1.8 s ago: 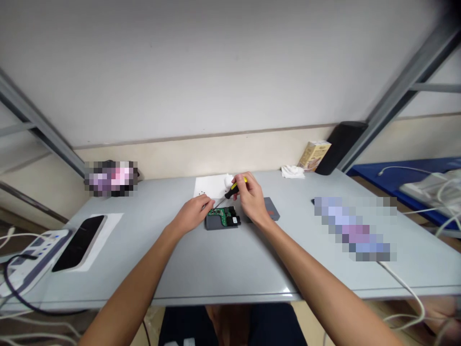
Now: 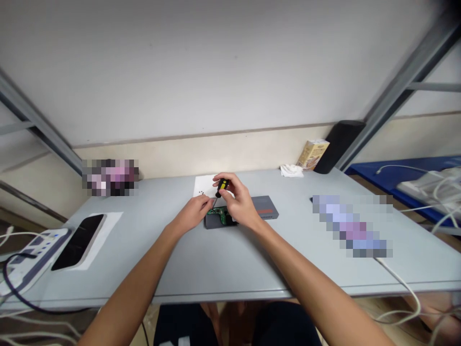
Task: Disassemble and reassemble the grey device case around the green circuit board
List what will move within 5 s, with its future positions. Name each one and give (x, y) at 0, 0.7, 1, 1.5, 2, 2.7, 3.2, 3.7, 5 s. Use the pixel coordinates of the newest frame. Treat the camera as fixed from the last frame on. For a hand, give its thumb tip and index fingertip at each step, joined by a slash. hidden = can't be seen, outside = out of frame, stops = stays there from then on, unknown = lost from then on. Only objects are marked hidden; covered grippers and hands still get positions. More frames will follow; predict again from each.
right hand: (220, 189)/(216, 180) (213, 178)/(207, 177) (221, 180)/(220, 176) (220, 181)/(218, 176) (222, 178)/(222, 172) (221, 181)/(221, 173) (223, 179)/(223, 173) (219, 182)/(221, 175) (221, 183)/(218, 176)

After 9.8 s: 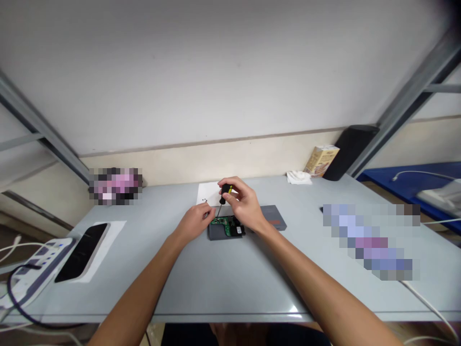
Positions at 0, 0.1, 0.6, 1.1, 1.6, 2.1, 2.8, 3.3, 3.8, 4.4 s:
black and yellow screwdriver: (224, 196) (223, 196) (223, 196) (223, 195) (238, 183) (272, 165) (237, 206) (242, 210) (237, 225) (256, 200)
green circuit board: (229, 227) (229, 227) (229, 227) (229, 227) (229, 227) (229, 227) (229, 224) (232, 225) (230, 245) (231, 250)
plain grey case half: (225, 230) (225, 230) (225, 230) (225, 230) (225, 230) (225, 230) (223, 227) (213, 220) stops
grey case half with red lettering: (269, 218) (269, 218) (269, 218) (269, 218) (269, 218) (269, 218) (269, 218) (269, 218) (269, 218) (256, 214)
left hand: (215, 209)/(208, 221) (215, 210)/(208, 221) (215, 209)/(208, 221) (215, 209)/(210, 220) (215, 206)/(216, 209) (228, 196)/(227, 198) (220, 241)/(222, 213) (212, 233)/(212, 206) (207, 231)/(208, 207) (217, 233)/(220, 222)
right hand: (223, 193)/(219, 187) (223, 194)/(219, 188) (223, 194)/(218, 187) (224, 192)/(220, 186) (241, 178)/(243, 170) (265, 168)/(267, 150) (231, 227)/(225, 213) (244, 240)/(227, 217) (243, 255)/(222, 228) (253, 220)/(243, 202)

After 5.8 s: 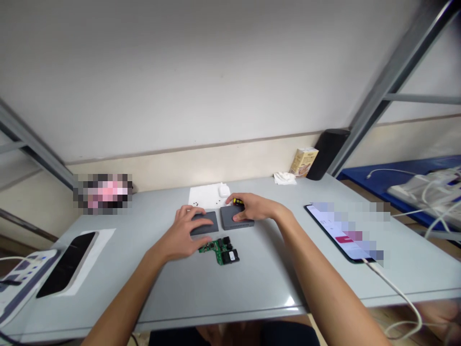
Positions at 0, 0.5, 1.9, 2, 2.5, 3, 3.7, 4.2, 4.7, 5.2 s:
left hand: (209, 238)/(212, 226) (207, 226)/(210, 224) (190, 211)/(195, 209) (187, 210)/(192, 207) (183, 213)/(189, 209) (194, 211)/(198, 209) (196, 213)/(200, 212) stops

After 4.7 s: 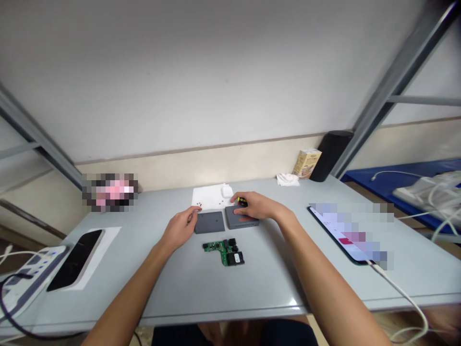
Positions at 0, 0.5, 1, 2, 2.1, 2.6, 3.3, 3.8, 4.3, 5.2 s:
black and yellow screwdriver: (243, 201) (243, 201) (243, 200) (244, 200) (244, 200) (243, 200) (245, 212) (237, 233) (227, 239) (227, 216)
green circuit board: (225, 252) (225, 252) (225, 252) (225, 252) (225, 252) (225, 252) (225, 252) (216, 243) (211, 241) (213, 219)
right hand: (235, 212)/(232, 205) (235, 212)/(232, 205) (236, 210)/(233, 204) (236, 210)/(233, 204) (236, 210)/(233, 204) (236, 210)/(232, 204) (231, 219)/(228, 215) (231, 248)/(224, 240) (226, 251)/(219, 246) (217, 229)/(215, 222)

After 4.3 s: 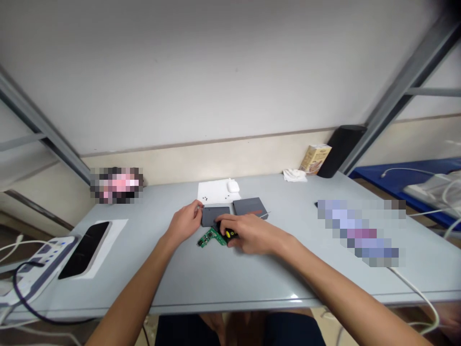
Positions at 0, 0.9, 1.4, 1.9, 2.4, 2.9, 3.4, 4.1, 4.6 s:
black and yellow screwdriver: (233, 233) (234, 210) (237, 205) (246, 183) (244, 186) (247, 184) (247, 186) (244, 187) (240, 189)
green circuit board: (218, 235) (219, 213) stops
left hand: (200, 209)/(203, 210) (200, 213)/(204, 212) (197, 214)/(201, 214) (230, 224)/(229, 208) (230, 227)/(230, 211) (231, 227)/(229, 210) (219, 205)/(219, 206) (218, 204)/(221, 208) (227, 216)/(229, 204)
right hand: (233, 244)/(226, 239) (223, 222)/(221, 215) (227, 210)/(220, 200) (249, 169)/(249, 179) (243, 175)/(244, 183) (253, 171)/(251, 181) (253, 169)/(249, 182) (248, 173)/(248, 182) (240, 180)/(241, 180)

